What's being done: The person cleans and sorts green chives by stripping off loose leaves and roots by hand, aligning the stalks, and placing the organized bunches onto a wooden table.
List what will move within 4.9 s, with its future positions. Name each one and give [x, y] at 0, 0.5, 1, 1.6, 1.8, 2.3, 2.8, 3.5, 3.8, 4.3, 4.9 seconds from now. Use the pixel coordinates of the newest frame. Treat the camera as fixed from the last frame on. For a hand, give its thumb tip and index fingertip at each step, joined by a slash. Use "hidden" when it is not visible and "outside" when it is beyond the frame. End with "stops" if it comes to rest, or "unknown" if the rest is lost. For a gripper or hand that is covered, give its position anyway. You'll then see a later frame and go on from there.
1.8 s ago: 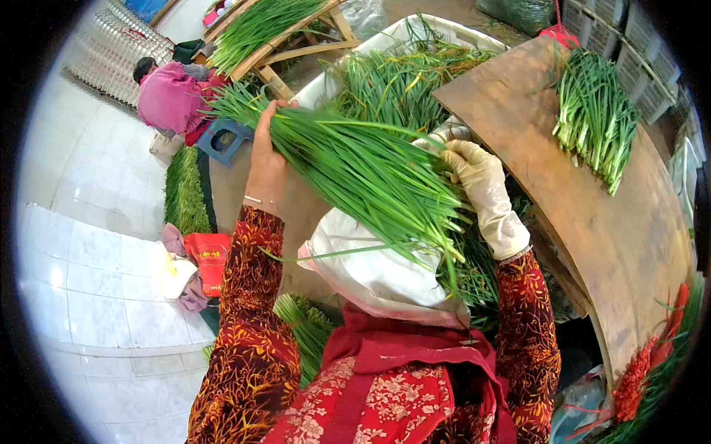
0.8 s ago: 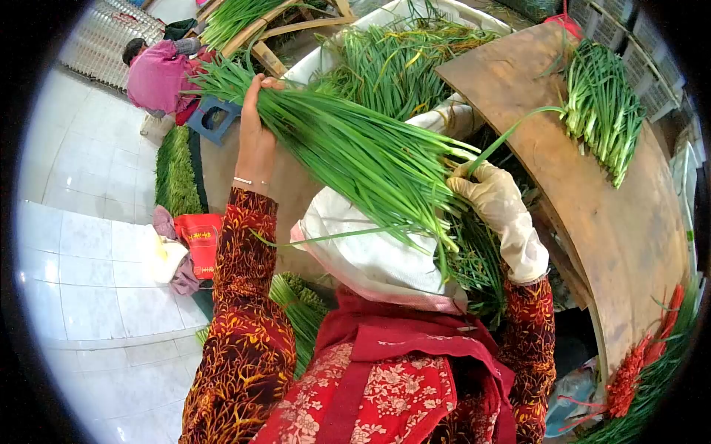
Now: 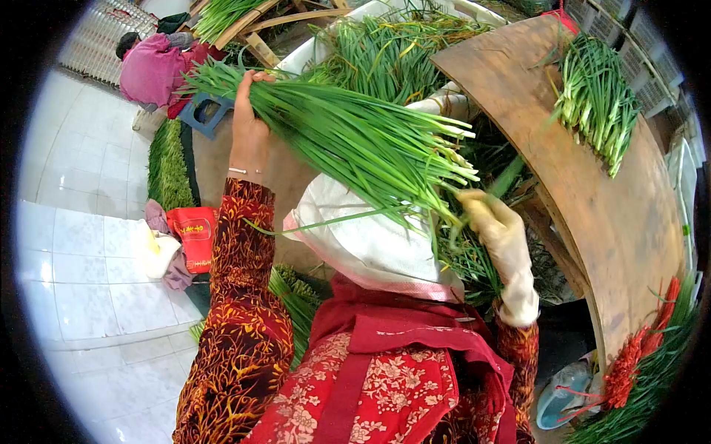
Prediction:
bunch of trimmed green chives: [342, 137] [339, 135] [346, 135] [342, 135] [345, 134] [345, 130] [345, 130] [334, 119] [333, 114] [337, 118] [350, 137]
left hand: [250, 72]/[253, 75] [249, 70]/[253, 78] [249, 74]/[256, 79] [243, 79]/[245, 85] [244, 78]/[247, 85] [242, 78]/[250, 81] [245, 77]/[254, 80] [241, 74]/[253, 79] [244, 74]/[254, 80] [243, 77]/[256, 82] [251, 88]/[258, 93]
right hand: [474, 203]/[466, 201] [425, 184]/[426, 190] [528, 252]/[521, 259] [477, 218]/[480, 220] [475, 203]/[470, 198] [504, 242]/[512, 241] [425, 216]/[420, 205] [359, 207]/[357, 183] [368, 188]/[366, 179] [404, 171]/[401, 172] [503, 267]/[517, 247]

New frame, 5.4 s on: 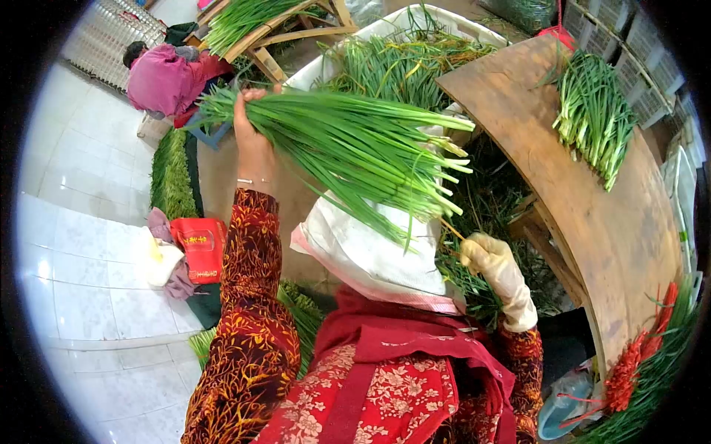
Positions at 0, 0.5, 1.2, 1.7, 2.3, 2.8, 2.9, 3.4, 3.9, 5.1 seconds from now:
bunch of trimmed green chives: [342, 142] [404, 80] [384, 81] [359, 78] [389, 98] [396, 101] [398, 95] [383, 93] [401, 91] [376, 91]
left hand: [244, 92]/[248, 100] outside outside [186, 7]/[192, 10] outside outside outside outside outside outside
right hand: [465, 244]/[464, 258] [482, 194]/[470, 157] [487, 199]/[483, 160] [507, 236]/[500, 242] [476, 208]/[464, 212] [483, 161]/[464, 140] [483, 157]/[466, 141] [498, 162]/[494, 146] [503, 156]/[481, 128] [480, 149]/[466, 137]

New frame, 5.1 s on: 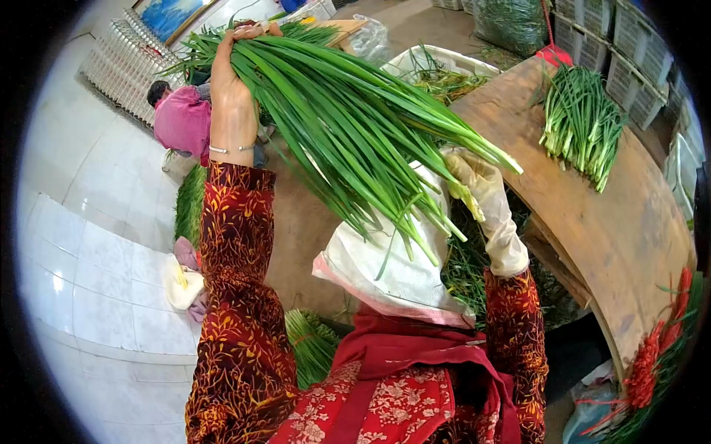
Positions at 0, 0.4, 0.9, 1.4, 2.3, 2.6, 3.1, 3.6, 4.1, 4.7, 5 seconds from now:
bunch of trimmed green chives: [339, 117] [338, 113] [377, 116] [594, 59] [576, 111] [562, 129] [583, 115] hidden hidden hidden hidden
pile of cleaned chives: [581, 122] [581, 122] [581, 122] [581, 122] [581, 122] [581, 122] [581, 122] [581, 126] [603, 134] [608, 139] [606, 142]
left hand: [236, 31]/[235, 39] [235, 34]/[233, 44] [251, 9]/[252, 17] unknown
right hand: [450, 163]/[441, 156] [490, 207]/[489, 196] [488, 202]/[483, 221] [508, 285]/[499, 292] [487, 294]/[486, 294] [485, 294]/[484, 294] [523, 285]/[517, 280] [626, 148]/[628, 158] [612, 160]/[620, 162] [643, 207]/[648, 201] [586, 256]/[581, 243]

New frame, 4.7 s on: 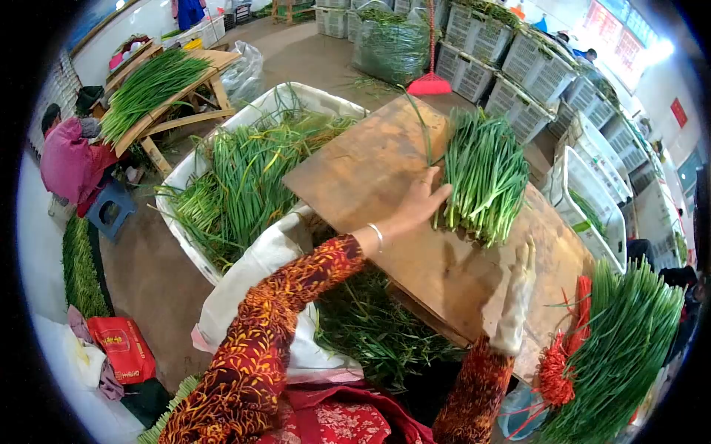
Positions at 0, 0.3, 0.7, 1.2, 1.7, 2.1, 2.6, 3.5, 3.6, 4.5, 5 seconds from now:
bunch of untrimmed chives with yellow leaves: [247, 178] [247, 178] [247, 178] [247, 178] [247, 178] [253, 172] [254, 167] [256, 175] [251, 176] [212, 167] [265, 173]
single loose chive leaf: [423, 128] [423, 128] [417, 135] [404, 246] stops
left hand: [450, 189]/[434, 169] [427, 159]/[423, 163] [401, 172]/[417, 158] [354, 373]/[371, 368] [230, 179]/[209, 176] [261, 179]/[227, 173] [262, 181]/[232, 174] [258, 179]/[224, 176] [249, 175]/[223, 176] [214, 207]/[189, 187] [230, 243]/[226, 205]
right hand: [522, 251]/[530, 238] [453, 320]/[447, 306] [388, 343]/[383, 334] [369, 324]/[362, 309] [335, 333]/[336, 327] [331, 333]/[334, 330] [327, 332]/[325, 328] [337, 331]/[336, 329] [336, 328]/[337, 325] [275, 100]/[276, 108] [301, 125]/[294, 133]

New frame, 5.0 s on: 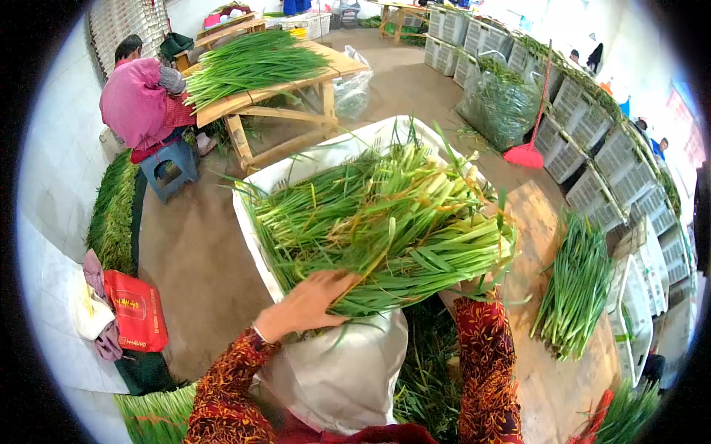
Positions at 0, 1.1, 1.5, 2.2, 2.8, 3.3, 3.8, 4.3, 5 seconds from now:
bunch of untrimmed chives with yellow leaves: [405, 244] [404, 272] [384, 268] [502, 287] [500, 306] [502, 310] [504, 307] [496, 295] [488, 290]
left hand: [349, 316]/[354, 271] [431, 323]/[403, 272] [405, 312]/[357, 257] [479, 336]/[508, 335] [434, 342]/[478, 326] [399, 350]/[430, 318] [469, 323]/[447, 292] [463, 282]/[430, 265] [483, 291]/[430, 269]
right hand: [479, 221]/[452, 213] [448, 238]/[430, 233] [437, 226]/[421, 223] [540, 299]/[523, 296] [573, 324]/[567, 301] [538, 363]/[542, 351] [493, 367]/[516, 348] [549, 342]/[539, 327] [508, 303]/[528, 292]

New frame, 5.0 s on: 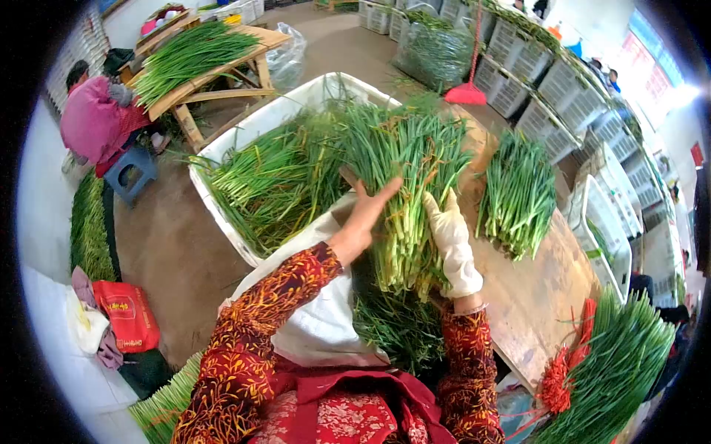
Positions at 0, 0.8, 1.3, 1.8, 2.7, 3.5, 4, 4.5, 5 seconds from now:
bunch of untrimmed chives with yellow leaves: [409, 189] [406, 219] [443, 176] [502, 68] [475, 79] [450, 128] [437, 140] [401, 128] [415, 121]
left hand: [397, 184]/[358, 185] [376, 199]/[385, 202] [441, 258]/[418, 191] [526, 82]/[490, 30] [498, 23]/[483, 23] [509, 52]/[506, 32] [502, 4]/outside outside outside
right hand: [428, 195]/[454, 189] [441, 195]/[436, 195] [457, 219]/[463, 181] [539, 55]/[528, 44] [513, 40]/[490, 37] [484, 78]/[475, 47] [434, 154]/[492, 86] [431, 273]/[433, 269] [429, 289]/[436, 261]

